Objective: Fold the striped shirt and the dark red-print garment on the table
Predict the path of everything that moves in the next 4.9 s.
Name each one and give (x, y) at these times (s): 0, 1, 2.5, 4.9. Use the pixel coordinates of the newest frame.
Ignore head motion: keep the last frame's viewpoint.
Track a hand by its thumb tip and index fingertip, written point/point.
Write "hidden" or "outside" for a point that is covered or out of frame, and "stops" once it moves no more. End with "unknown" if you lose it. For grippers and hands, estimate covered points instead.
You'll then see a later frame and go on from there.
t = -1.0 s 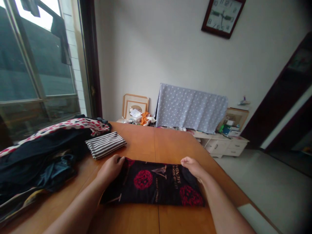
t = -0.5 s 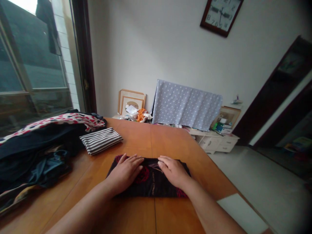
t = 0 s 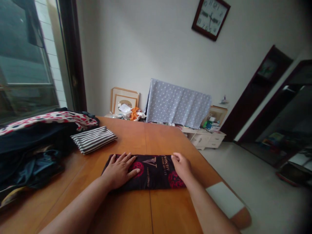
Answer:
dark red-print garment: (149, 172) (152, 171) (136, 172) (118, 181)
right hand: (172, 157)/(171, 156) (176, 165)/(176, 165) (144, 154)/(145, 152) (110, 164)/(112, 172)

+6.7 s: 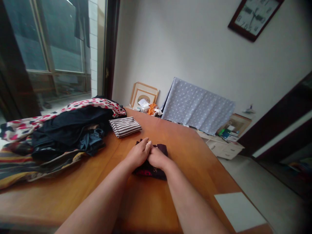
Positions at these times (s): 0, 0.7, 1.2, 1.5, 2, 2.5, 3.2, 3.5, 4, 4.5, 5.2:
dark red-print garment: (150, 165) (155, 161) (155, 162) (156, 162) (154, 162) (155, 164) (153, 163) (151, 164) (149, 160) (151, 159) (154, 163)
left hand: (151, 144)/(151, 141) (155, 154)/(152, 147) (154, 156)/(151, 146) (155, 156)/(152, 146) (154, 155)/(152, 146) (152, 173)/(156, 158) (133, 171)/(142, 162) (132, 167)/(136, 155) (135, 168)/(132, 153) (125, 162)/(130, 154) (152, 157)/(150, 150)
right hand: (143, 152)/(141, 145) (167, 176)/(172, 158) (168, 176)/(171, 159) (163, 149)/(165, 142) (158, 154)/(161, 148) (160, 155)/(162, 149) (159, 158)/(162, 150) (153, 162)/(155, 149) (148, 165)/(145, 154) (139, 179)/(139, 160) (165, 153)/(158, 153)

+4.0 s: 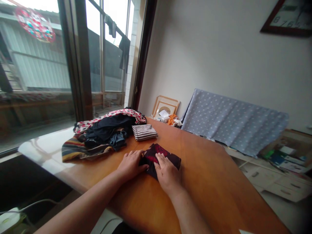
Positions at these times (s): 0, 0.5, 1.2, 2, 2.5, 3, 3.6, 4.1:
dark red-print garment: (159, 161) (161, 161) (162, 165) (162, 165) (162, 165) (173, 158) (205, 151) (213, 150)
left hand: (146, 167)/(145, 153) (139, 159)/(144, 154) (162, 159)/(162, 153) (165, 164)/(161, 153) (157, 180)/(160, 156) (175, 171)/(171, 152) (214, 161)/(204, 148) (223, 160)/(215, 148)
right hand: (157, 164)/(156, 155) (147, 175)/(150, 160) (173, 156)/(168, 156) (167, 162)/(170, 156) (182, 155)/(180, 152) (206, 165)/(203, 162) (228, 165)/(225, 165) (226, 166)/(225, 164)

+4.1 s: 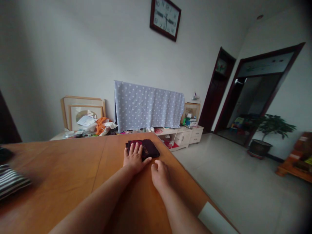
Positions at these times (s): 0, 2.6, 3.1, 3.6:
folded striped shirt: (9, 182) outside (59, 162) (106, 140)
left hand: (150, 159)/(142, 147) outside unknown
right hand: (154, 165)/(154, 161) (154, 168)/(153, 167) stops

